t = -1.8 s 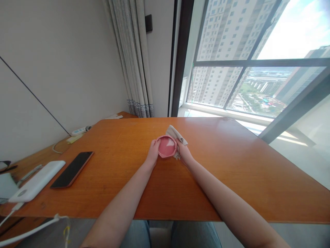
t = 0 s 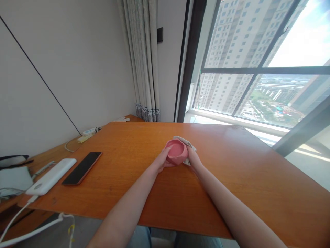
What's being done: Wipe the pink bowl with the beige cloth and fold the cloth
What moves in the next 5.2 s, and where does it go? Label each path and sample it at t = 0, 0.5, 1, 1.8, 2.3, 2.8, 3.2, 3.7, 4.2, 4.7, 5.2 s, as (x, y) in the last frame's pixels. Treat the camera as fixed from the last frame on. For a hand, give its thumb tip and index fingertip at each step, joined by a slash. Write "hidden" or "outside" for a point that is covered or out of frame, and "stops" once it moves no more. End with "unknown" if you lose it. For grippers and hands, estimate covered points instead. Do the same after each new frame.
pink faceted bowl: (176, 152) (174, 146) (176, 154) (166, 144) (171, 146) (220, 142) (229, 146) stops
beige cloth: (187, 147) (186, 147) (185, 147) (179, 153) (179, 159) (179, 159) (181, 156) (181, 158) (167, 152) (172, 150) (169, 150)
left hand: (171, 145)/(174, 146) (169, 144)/(169, 144) (169, 143)/(171, 145) (157, 140)/(161, 139) (162, 141)/(165, 142) (184, 175)/(185, 165) (181, 169)/(181, 167) (177, 156)/(178, 156) (149, 143)/(148, 144) (159, 145)/(159, 142) (164, 159)/(167, 159)
right hand: (184, 142)/(180, 139) (183, 143)/(181, 141) (183, 144)/(180, 144) (178, 146)/(176, 144) (182, 144)/(183, 137) (227, 142)/(226, 139) (238, 147)/(238, 144) (236, 148)/(235, 146) (202, 143)/(203, 135) (181, 156)/(181, 150) (193, 158)/(190, 157)

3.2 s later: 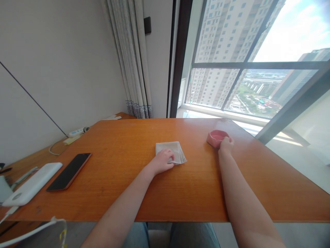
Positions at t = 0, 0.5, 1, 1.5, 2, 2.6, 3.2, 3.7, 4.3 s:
beige cloth: (172, 152) (172, 153) (159, 149) (164, 146) (162, 147) (164, 148) (164, 149) (164, 149) (159, 149)
left hand: (174, 164)/(174, 162) (170, 152)/(170, 152) (141, 141)/(140, 142) (151, 142)/(151, 139) (157, 155)/(160, 155) (160, 158)/(165, 159) (157, 148)/(155, 142) (146, 149)/(142, 148) (143, 142)/(140, 133)
right hand: (226, 138)/(226, 136) (225, 140)/(223, 138) (193, 137)/(194, 129) (174, 151)/(174, 145) (185, 152)/(182, 151) (187, 158)/(185, 157) (171, 149)/(175, 142) unknown

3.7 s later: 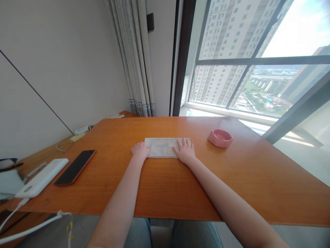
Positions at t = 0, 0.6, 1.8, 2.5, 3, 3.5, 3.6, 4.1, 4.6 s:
beige cloth: (166, 147) (162, 147) (167, 146) (170, 150) (198, 157) (244, 165) stops
left hand: (149, 146)/(145, 146) (146, 139)/(143, 131) (175, 150)/(177, 149) (170, 150)/(166, 142) (166, 148)/(165, 142) stops

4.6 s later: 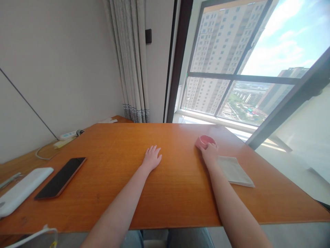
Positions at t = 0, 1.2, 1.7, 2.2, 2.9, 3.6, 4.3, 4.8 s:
pink faceted bowl: (206, 143) (110, 143) (112, 146) stops
beige cloth: (233, 170) (233, 170) (233, 170) (202, 167) (117, 169) (96, 176) stops
left hand: (160, 156)/(160, 150) (121, 149)/(114, 148) (121, 152)/(116, 148) (149, 163)/(152, 161) (126, 176)/(124, 169) (161, 158)/(158, 155) (164, 152)/(163, 154) (121, 140)/(117, 139)
right hand: (199, 145)/(203, 146) (174, 151)/(171, 148) (181, 149)/(179, 148) (193, 154)/(194, 154) (178, 151)/(176, 148) (171, 151)/(168, 149) (166, 153)/(163, 153) (166, 152)/(163, 153)

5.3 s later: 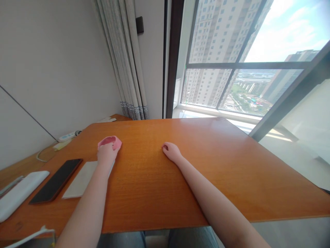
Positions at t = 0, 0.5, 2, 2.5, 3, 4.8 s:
pink faceted bowl: (110, 145) (164, 144) (161, 149) hidden hidden hidden
beige cloth: (85, 180) (85, 180) (100, 181) (162, 145) (155, 143) (156, 147)
left hand: (120, 146)/(116, 147) (169, 155)/(166, 153) (93, 175)/(85, 177) (154, 142)/(152, 140) (150, 139)/(150, 141) unknown
right hand: (165, 149)/(162, 149) (174, 134)/(167, 136) (168, 140)/(167, 136) (168, 134)/(159, 135) unknown

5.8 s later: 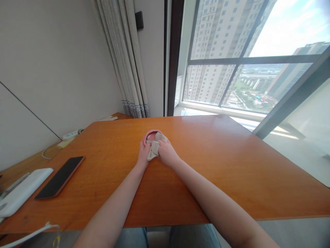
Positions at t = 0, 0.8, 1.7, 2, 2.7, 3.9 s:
left hand: (151, 142)/(149, 140) (145, 140)/(143, 137) (155, 142)/(146, 137) (148, 139)/(144, 136) (152, 141)/(148, 139) (153, 139)/(148, 135)

